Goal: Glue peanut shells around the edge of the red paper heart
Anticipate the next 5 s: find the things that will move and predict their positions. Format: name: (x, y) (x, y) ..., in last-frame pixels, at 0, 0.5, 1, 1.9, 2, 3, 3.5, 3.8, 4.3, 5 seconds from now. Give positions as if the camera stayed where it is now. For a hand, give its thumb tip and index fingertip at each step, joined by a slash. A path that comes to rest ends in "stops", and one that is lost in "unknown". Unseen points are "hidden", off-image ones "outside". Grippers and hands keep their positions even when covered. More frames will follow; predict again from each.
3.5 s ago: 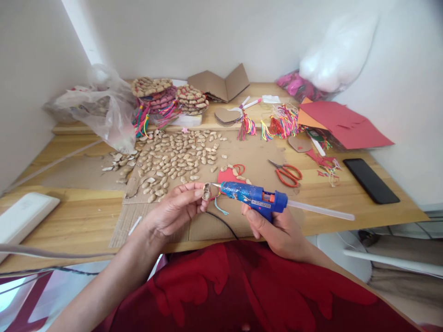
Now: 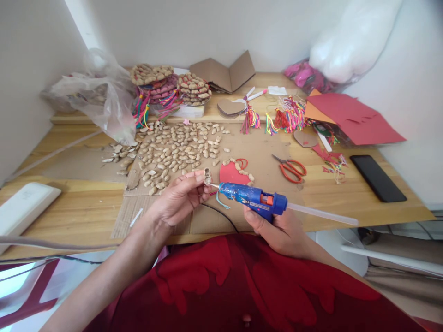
blue hot glue gun: (253, 198) (254, 198) (259, 192) (268, 166) (273, 163) (264, 157) stops
red paper heart with tassel: (233, 173) (233, 173) (233, 173) (233, 173) (233, 173) (233, 173) (253, 171) (252, 171) (252, 172) (249, 168)
peanut shell: (207, 177) (207, 177) (202, 173) (224, 168) (226, 168) hidden hidden hidden hidden (232, 170)
left hand: (208, 178)/(202, 185) (208, 178)/(202, 186) (203, 174)/(197, 184) (230, 171)/(224, 168) (231, 171)/(224, 170) (235, 171)/(233, 173) (232, 170)/(226, 171) (232, 170)/(226, 171) (231, 170)/(228, 171) (222, 167)/(227, 168)
right hand: (244, 213)/(257, 227) (245, 214)/(256, 226) (248, 206)/(250, 215) (263, 169)/(257, 177) (267, 166)/(261, 174) (259, 161)/(254, 173) (258, 161)/(251, 171) (257, 160)/(252, 174) (256, 162)/(251, 174) (255, 158)/(253, 172)

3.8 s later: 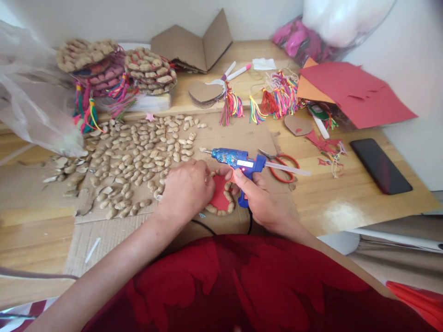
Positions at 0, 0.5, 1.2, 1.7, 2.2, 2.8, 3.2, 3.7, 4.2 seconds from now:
left hand: (210, 175)/(205, 175) (209, 175)/(206, 176) (195, 174)/(203, 173) (201, 174)/(212, 176) (204, 175)/(212, 177) (204, 178)/(209, 179) stops

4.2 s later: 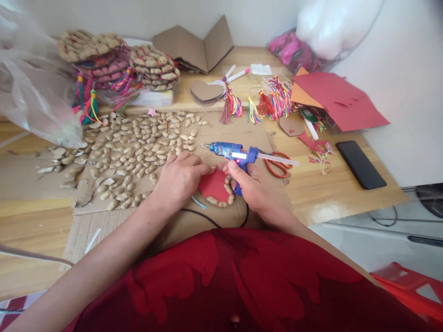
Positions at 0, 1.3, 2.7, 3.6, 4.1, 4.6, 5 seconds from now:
blue hot glue gun: (234, 154) (267, 180) (278, 165) (271, 173) (270, 175) (267, 173) (265, 175)
peanut shell: (211, 170) (201, 182) stops
left hand: (207, 173)/(210, 172) (189, 182)/(197, 167) (206, 217)/(214, 211) (111, 184)/(118, 172) (126, 181)/(141, 173) (164, 174)/(169, 175) (164, 172)/(165, 176)
right hand: (228, 162)/(225, 171) (262, 186)/(253, 194) (273, 167)/(260, 176) (263, 181)/(254, 182) (260, 183)/(251, 184) stops

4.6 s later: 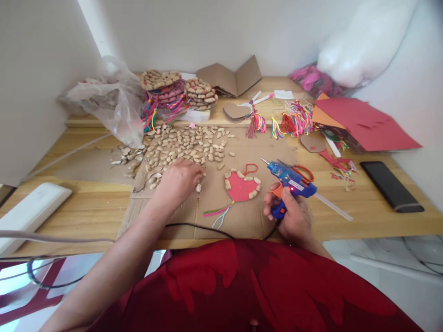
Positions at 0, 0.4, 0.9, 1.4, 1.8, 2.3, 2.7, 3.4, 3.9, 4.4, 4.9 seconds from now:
peanut shell: hidden (202, 174) (219, 187) (224, 195) (217, 194) (221, 195) (221, 199) (229, 198) (233, 197) stops
left hand: (199, 174)/(201, 176) (197, 174)/(198, 177) (213, 186)/(215, 186) (221, 197)/(221, 199) (215, 192)/(207, 197) (218, 199)/(219, 202) (222, 195)/(222, 198) (227, 196)/(227, 197) (234, 194)/(232, 196) (226, 190)/(229, 191) (231, 196)/(230, 199)

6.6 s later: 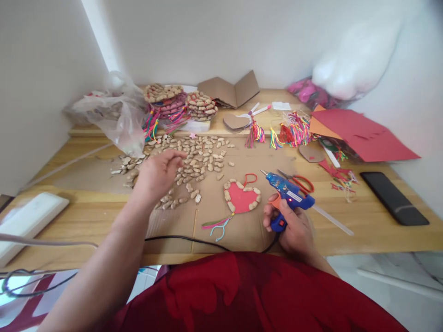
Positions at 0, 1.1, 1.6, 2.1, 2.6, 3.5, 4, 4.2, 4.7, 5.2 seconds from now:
left hand: (179, 159)/(185, 157) (211, 154)/(215, 154) (176, 147)/(180, 151) (161, 164)/(169, 163) (154, 182)/(165, 175) (163, 203)/(169, 204) unknown
right hand: (280, 198)/(272, 200) (279, 197)/(271, 201) (279, 195)/(272, 200) (274, 198)/(270, 199) (270, 199)/(269, 200) (271, 197)/(269, 199) (273, 198)/(270, 199) stops

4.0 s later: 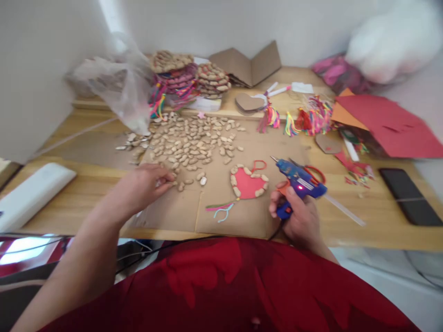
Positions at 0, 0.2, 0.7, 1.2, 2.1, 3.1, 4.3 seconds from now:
peanut shell: (189, 181) (189, 181) (189, 181) (191, 182) (250, 195) (194, 176) hidden

